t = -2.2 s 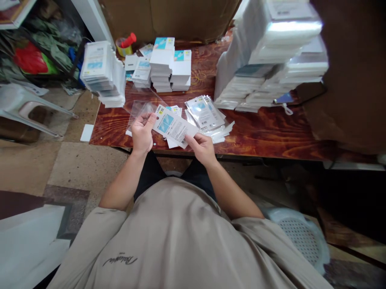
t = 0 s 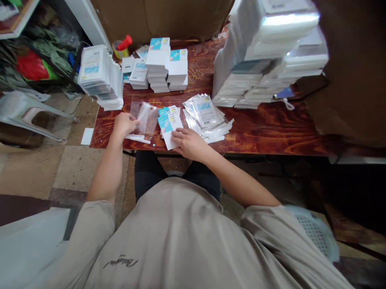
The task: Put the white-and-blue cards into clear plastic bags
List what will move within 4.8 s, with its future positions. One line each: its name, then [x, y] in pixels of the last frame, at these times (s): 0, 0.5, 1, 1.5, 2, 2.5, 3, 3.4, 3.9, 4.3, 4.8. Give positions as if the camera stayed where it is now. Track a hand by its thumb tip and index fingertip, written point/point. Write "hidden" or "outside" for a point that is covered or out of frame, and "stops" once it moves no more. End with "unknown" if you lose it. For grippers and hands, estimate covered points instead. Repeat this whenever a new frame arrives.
white-and-blue card: [171, 131] [181, 120] [173, 128] [162, 124] [187, 111] [205, 112] stops
clear plastic bag: [142, 120] [127, 102] [141, 108] [151, 110] [187, 115] [205, 114] stops
white-and-blue card: hidden hidden hidden hidden hidden [170, 129] [171, 128] [171, 127] [170, 138] [164, 129] [149, 112]
clear plastic bag: hidden hidden hidden hidden [143, 120] [144, 118] [144, 115] [142, 117] [133, 107] [131, 110] [149, 114]
left hand: [140, 122]/[136, 123] [132, 107]/[132, 113] [152, 111]/[153, 117] [165, 126]/[164, 124] [166, 126]/[162, 124] [147, 126]/[138, 123] [146, 128]/[137, 123] [137, 118]/[137, 122] [138, 107]/[139, 114] [145, 112]/[145, 120] [158, 120]/[157, 117]
right hand: [174, 148]/[173, 142] [188, 130]/[186, 138] [187, 134]/[183, 140] [170, 149]/[178, 136] [197, 118]/[198, 114] [182, 137]/[182, 127] [175, 142]/[173, 142] [175, 141]/[171, 141] [185, 136]/[183, 144] [176, 133]/[172, 138] [159, 133]/[169, 132]

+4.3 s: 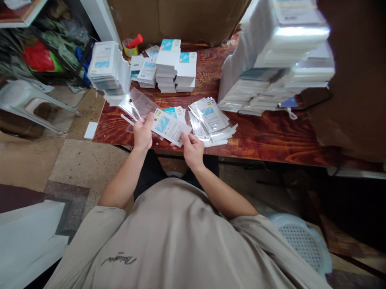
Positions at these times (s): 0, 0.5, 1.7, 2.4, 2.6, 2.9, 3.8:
white-and-blue card: [170, 128] [157, 110] [213, 115] stops
clear plastic bag: [139, 107] [157, 112] [213, 117] stops
white-and-blue card: hidden hidden [178, 123] [176, 127] [175, 126] [201, 117] [186, 133]
clear plastic bag: hidden [133, 137] [140, 136] [128, 140] [121, 130] [146, 126] [152, 115]
left hand: [152, 110]/[151, 118] [166, 119]/[164, 116] [164, 138]/[162, 137] [138, 143]/[142, 149] [138, 132]/[130, 136] [152, 122]/[148, 124] [165, 128]/[160, 130]
right hand: [183, 132]/[177, 138] [165, 132]/[174, 132] [220, 119]/[226, 116] [178, 141]/[175, 137] [180, 140]/[176, 139] [214, 124]/[209, 124] [202, 133]/[198, 139]

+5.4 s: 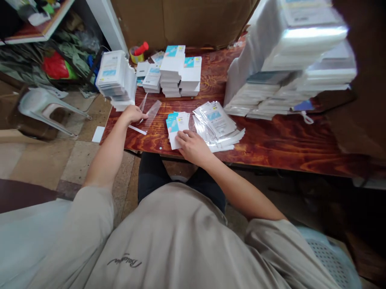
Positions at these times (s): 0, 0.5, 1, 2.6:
white-and-blue card: [177, 132] [177, 135] [184, 141] [221, 120]
clear plastic bag: [147, 115] [145, 114] [151, 113] [217, 122]
left hand: [148, 118]/[141, 115] [145, 119]/[145, 121] [161, 123]/[160, 127] [183, 142]/[178, 133]
right hand: [179, 148]/[176, 139] [183, 149]/[178, 145] [198, 139]/[195, 151] [221, 122]/[235, 112]

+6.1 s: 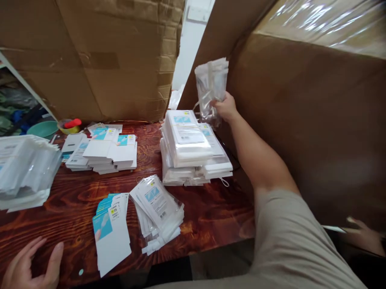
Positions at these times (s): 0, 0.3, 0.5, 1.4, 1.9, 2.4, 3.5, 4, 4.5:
bundle of clear plastic bags: [211, 90] [200, 29] [69, 40] [72, 160] [67, 168] [65, 178] [205, 38] [224, 183] [83, 243]
white tie strap: [208, 95] [197, 70] [132, 93] [112, 128] [122, 143] [131, 156] [123, 141] [134, 138] [145, 136]
right hand: [204, 99]/[211, 95] [192, 55]/[199, 53] [93, 84]/[104, 67] [93, 135]/[101, 131] [86, 158]/[96, 153] [36, 170]/[53, 167] [211, 15]/[181, 46] [215, 204]/[218, 192] [72, 239]/[91, 206]

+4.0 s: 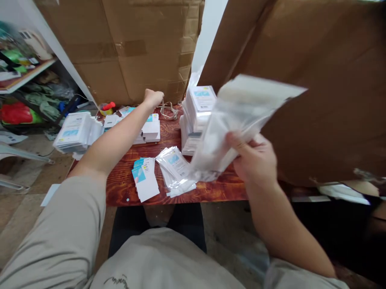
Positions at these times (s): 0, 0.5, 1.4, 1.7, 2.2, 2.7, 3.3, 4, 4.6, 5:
bundle of clear plastic bags: [235, 124] [130, 176] [87, 197] [92, 183] [87, 195] [101, 185] [109, 185] [110, 188] stops
white tie strap: [159, 116] [169, 113] stops
white-and-blue card: [146, 181] [146, 181] [146, 181] [146, 181] [146, 181] [146, 181] [146, 181] [143, 182] [142, 182] [147, 192]
clear plastic bag: hidden hidden hidden hidden hidden hidden hidden [95, 178] [90, 178] [106, 178]
right hand: [227, 132]/[230, 131] [136, 158]/[140, 148] [103, 190]/[111, 181] [113, 183]/[118, 182] [101, 204]/[109, 193] [120, 179]/[122, 181] [120, 174]/[119, 180] [148, 200]/[145, 198] [147, 198]/[145, 197] [159, 188]/[161, 190]

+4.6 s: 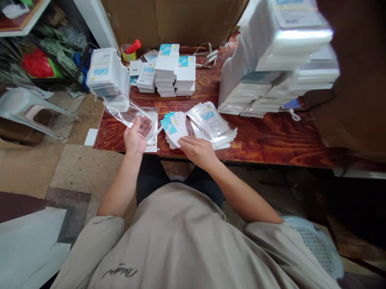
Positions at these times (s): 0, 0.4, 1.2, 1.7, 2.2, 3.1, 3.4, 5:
white-and-blue card: [177, 130] [185, 137] [178, 136] [205, 118] [207, 119] [207, 123] [207, 123] hidden
clear plastic bag: [130, 115] [147, 114] [155, 118] [207, 121] [207, 121] [207, 125] [207, 125] hidden
white-and-blue card: hidden hidden hidden [176, 130] [176, 130] [175, 135] [175, 139] [208, 122]
clear plastic bag: hidden hidden hidden [148, 124] [144, 124] [127, 115] [129, 110] [208, 125]
left hand: [139, 115]/[141, 117] [152, 117]/[155, 118] [167, 123]/[166, 123] [177, 131]/[170, 130] [143, 129]/[134, 125] [135, 121]/[134, 123] [141, 118]/[139, 121] [145, 127]/[131, 122]
right hand: [181, 146]/[178, 146] [199, 134]/[197, 139] [188, 144]/[187, 149] [212, 127]/[213, 122] [201, 127]/[216, 118] [180, 148]/[181, 151] [186, 139]/[188, 142] [213, 127]/[220, 124]

